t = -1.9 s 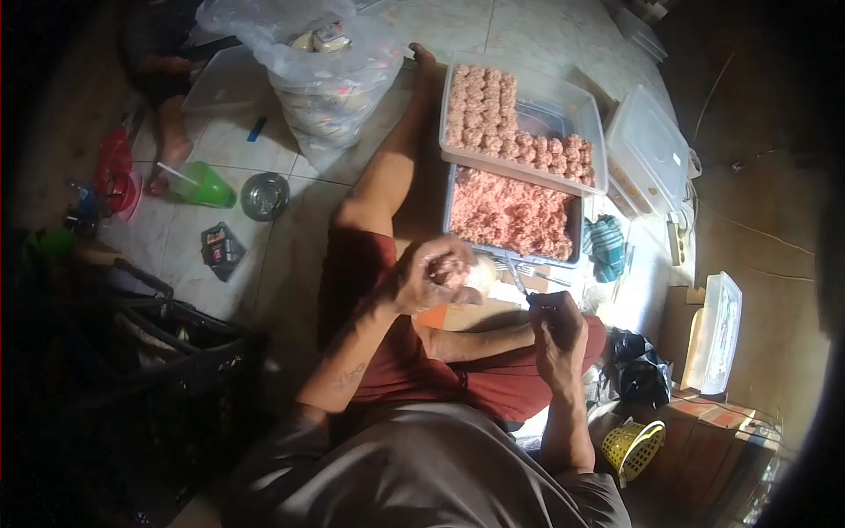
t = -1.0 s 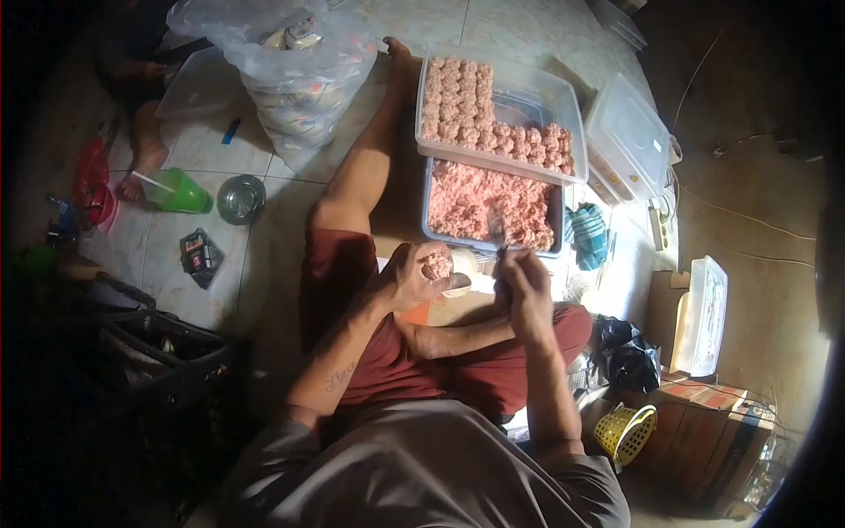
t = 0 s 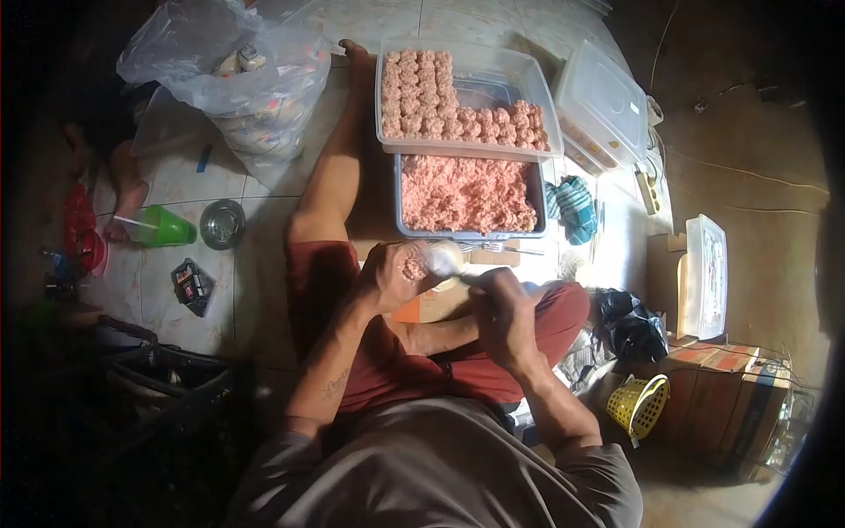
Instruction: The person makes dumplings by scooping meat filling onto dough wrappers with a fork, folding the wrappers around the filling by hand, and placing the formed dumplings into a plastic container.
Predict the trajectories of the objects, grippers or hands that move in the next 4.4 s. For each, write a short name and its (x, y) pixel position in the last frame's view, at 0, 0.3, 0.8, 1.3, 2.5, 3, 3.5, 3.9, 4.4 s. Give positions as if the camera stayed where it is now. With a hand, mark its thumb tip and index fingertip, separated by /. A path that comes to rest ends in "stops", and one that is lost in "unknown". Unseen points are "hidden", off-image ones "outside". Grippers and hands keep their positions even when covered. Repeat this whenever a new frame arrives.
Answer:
metal fork: (458, 273) (477, 261) (475, 248) (615, 195) (553, 210) (524, 223) (514, 218) (536, 209) (497, 217)
dumpling wrapper with meat filling: (416, 267) (407, 264) (417, 249) (486, 89) hidden hidden hidden hidden hidden
dumpling wrapper with meat filling: hidden hidden hidden (455, 258) (455, 258) (442, 257) (441, 259) (447, 275) (472, 197)
left hand: (442, 276)/(427, 260) (444, 280)/(428, 261) (436, 264)/(438, 249) (502, 108)/(495, 91) (460, 292)/(460, 277) (445, 265)/(443, 264) (441, 269)/(437, 265) (450, 275)/(445, 267) (423, 162)/(474, 169)
right hand: (488, 288)/(488, 285) (496, 286)/(496, 279) (499, 272)/(493, 259) (608, 205)/(609, 202) (564, 215)/(563, 216) (545, 221)/(542, 224) (533, 214)/(537, 215) (546, 218)/(542, 213) (504, 228)/(503, 218)

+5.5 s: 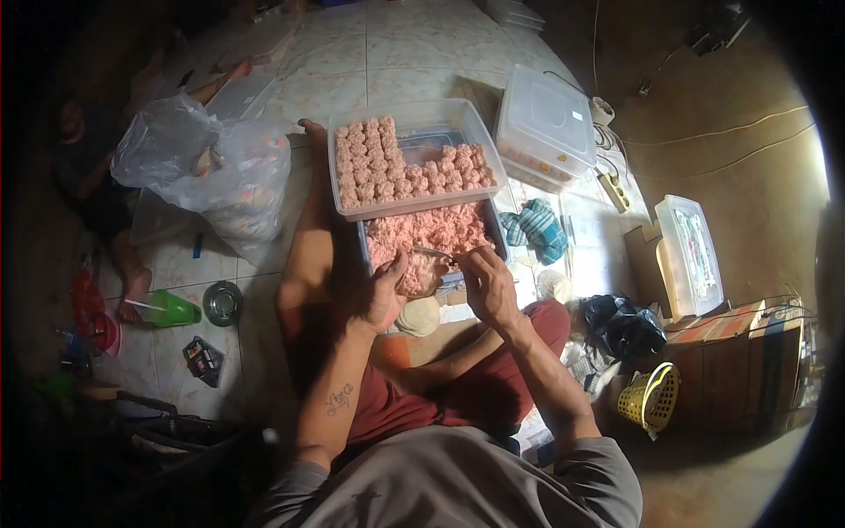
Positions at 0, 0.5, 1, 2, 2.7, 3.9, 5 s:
metal fork: (442, 255) (469, 252) (452, 270) (450, 256) (423, 261) (422, 305) (439, 259)
dumpling wrapper with meat filling: (417, 273) (409, 267) (398, 270) (401, 280) (399, 293) (392, 292) (389, 291)
left hand: (398, 249)/(426, 246) (371, 239)/(415, 240) (348, 249)/(406, 232) (353, 252)/(408, 245) (354, 250)/(415, 243) (354, 271)/(399, 261) (400, 301)/(405, 285)
right hand: (467, 267)/(459, 258) (482, 261)/(479, 252) (459, 291)/(458, 280) (464, 270)/(462, 266) (445, 276)/(444, 272) (439, 316)/(431, 310) (442, 267)/(433, 264)

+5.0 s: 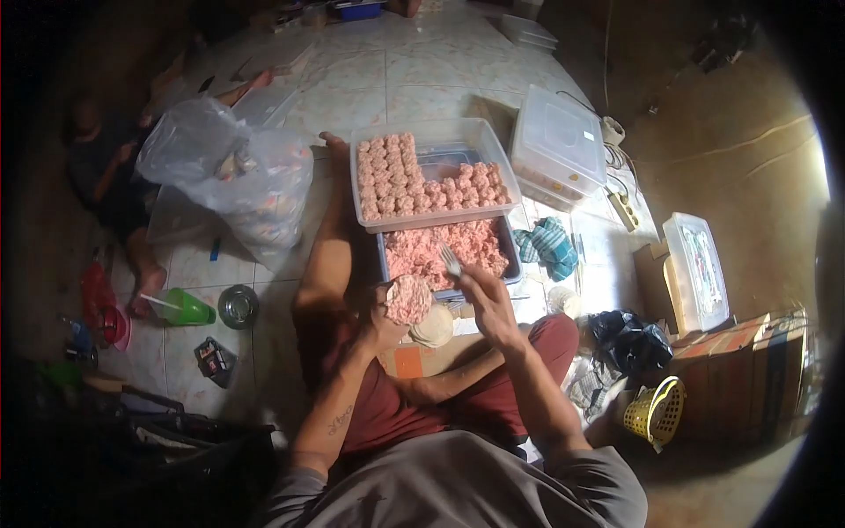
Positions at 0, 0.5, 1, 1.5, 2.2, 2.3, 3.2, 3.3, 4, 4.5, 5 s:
metal fork: (457, 271) (457, 311) (444, 315) (441, 326) (445, 319) (462, 324) (464, 331) (448, 330) (448, 309) (469, 293) (455, 319)
left hand: (417, 310)/(423, 294) (430, 318)/(405, 291) (441, 312)/(422, 294) (442, 326)/(430, 296) (441, 312)/(423, 294) (430, 312)/(410, 290) (434, 328)/(423, 304) (442, 331)/(427, 308) (429, 328)/(422, 300) (425, 311)/(410, 298) (431, 317)/(417, 296)
right hand: (460, 278)/(451, 275) (461, 319)/(452, 317) (452, 326)/(448, 319) (436, 340)/(425, 337) (458, 337)/(445, 327) (466, 342)/(455, 329) (460, 345)/(447, 339) (453, 341)/(442, 332) (466, 320)/(458, 316) (478, 309)/(476, 304) (463, 321)/(455, 316)

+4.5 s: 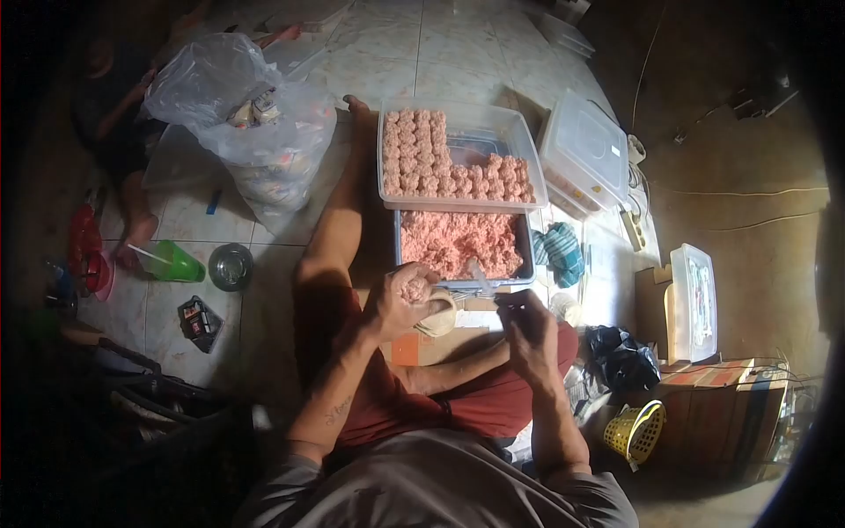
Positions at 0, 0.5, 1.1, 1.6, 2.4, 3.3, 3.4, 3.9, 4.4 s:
metal fork: (490, 290) (471, 314) (466, 310) (463, 296) (468, 310) (463, 304) (443, 306) (455, 243) (470, 234)
dumpling wrapper with meat filling: (416, 289) (429, 292) (416, 289) (426, 293) (431, 297) (413, 297) (422, 298) (413, 263) (460, 155)
left hand: (445, 303)/(430, 287) (450, 310)/(439, 286) (433, 313)/(432, 285) (444, 299)/(430, 280) (450, 306)/(440, 287) (436, 317)/(430, 298) (443, 319)/(433, 299) (428, 267)/(424, 241) (393, 248)/(393, 245)
right hand: (502, 310)/(500, 304) (484, 320)/(477, 314) (487, 322)/(479, 316) (477, 308)/(475, 299) (488, 322)/(481, 315) (487, 313)/(483, 306) (466, 314)/(461, 306) (463, 240)/(465, 227) (470, 148)/(467, 152)

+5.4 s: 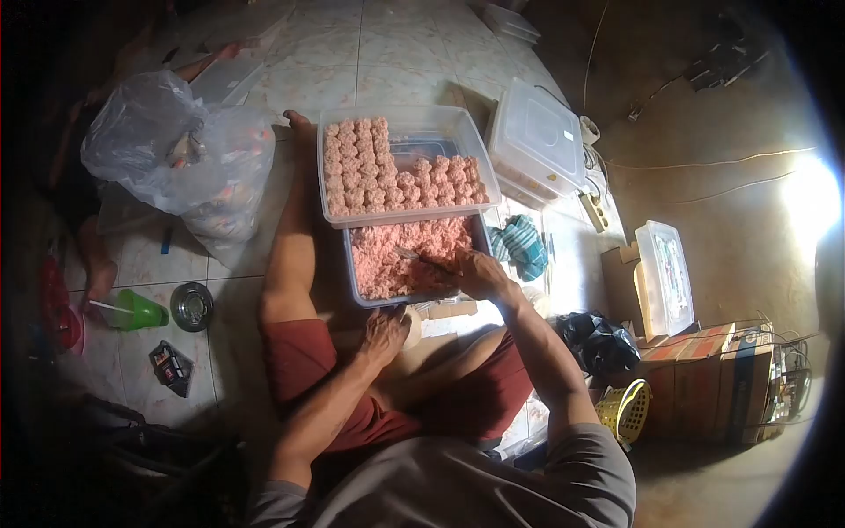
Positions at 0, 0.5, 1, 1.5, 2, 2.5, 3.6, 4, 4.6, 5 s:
metal fork: (432, 263) (432, 252) (421, 249) (485, 249) (476, 254) (470, 266) (424, 323) (467, 280) (421, 310) (401, 330)
dumpling wrapper with meat filling: (405, 325) (401, 325) (408, 345) (396, 334) (393, 339) (404, 327) (381, 330) (377, 349) (389, 310) (386, 307)
left hand: (406, 323)/(404, 316) (406, 336)/(404, 334) (414, 334)/(406, 321) (405, 329)/(396, 319) (405, 334)/(395, 321) (389, 299)/(403, 302) (342, 281)/(409, 304) (347, 303)/(398, 319) (345, 277)/(403, 276) (341, 282)/(390, 280)
right hand: (453, 266)/(460, 263) (451, 244)/(447, 238) (414, 249)/(435, 248) (502, 246)/(502, 243) (487, 265)/(482, 262) (491, 267)/(486, 263) (446, 331)/(425, 317) (487, 284)/(478, 277) (448, 322)/(435, 312) (416, 341)/(410, 338)

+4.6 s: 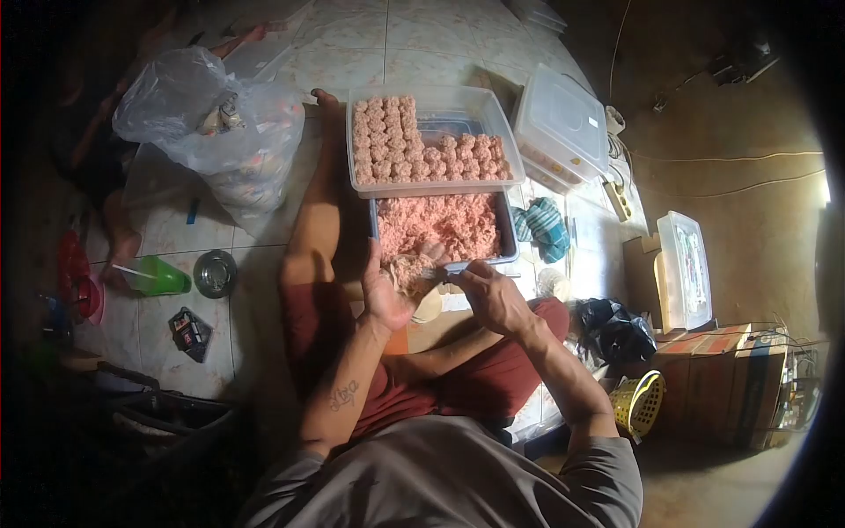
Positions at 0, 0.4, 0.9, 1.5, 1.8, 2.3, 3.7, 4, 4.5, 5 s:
metal fork: (442, 276) (422, 295) (457, 259) (430, 283) (436, 298) (443, 296) (424, 292) (440, 287) (468, 248) (449, 271)
dumpling wrapper with meat filling: (411, 276) (408, 274) (426, 292) (401, 276) (388, 263) (378, 274) (400, 290) (399, 292) (384, 301) (395, 269)
left hand: (369, 241)/(426, 243) (365, 247)/(413, 247) (389, 258)/(424, 251) (424, 288)/(413, 263) (416, 278)/(396, 253) (414, 294)/(389, 262) (413, 302)/(410, 286) (421, 308)/(408, 284) (415, 327)/(400, 301) (424, 276)/(407, 264)
right hand: (469, 289)/(456, 279) (436, 307)/(430, 303) (436, 285)/(429, 283) (438, 294)/(434, 293) (441, 309)/(426, 308) (447, 309)/(438, 305) (448, 300)/(442, 294) (463, 290)/(456, 285) (486, 245)/(487, 246) (470, 285)/(465, 279)

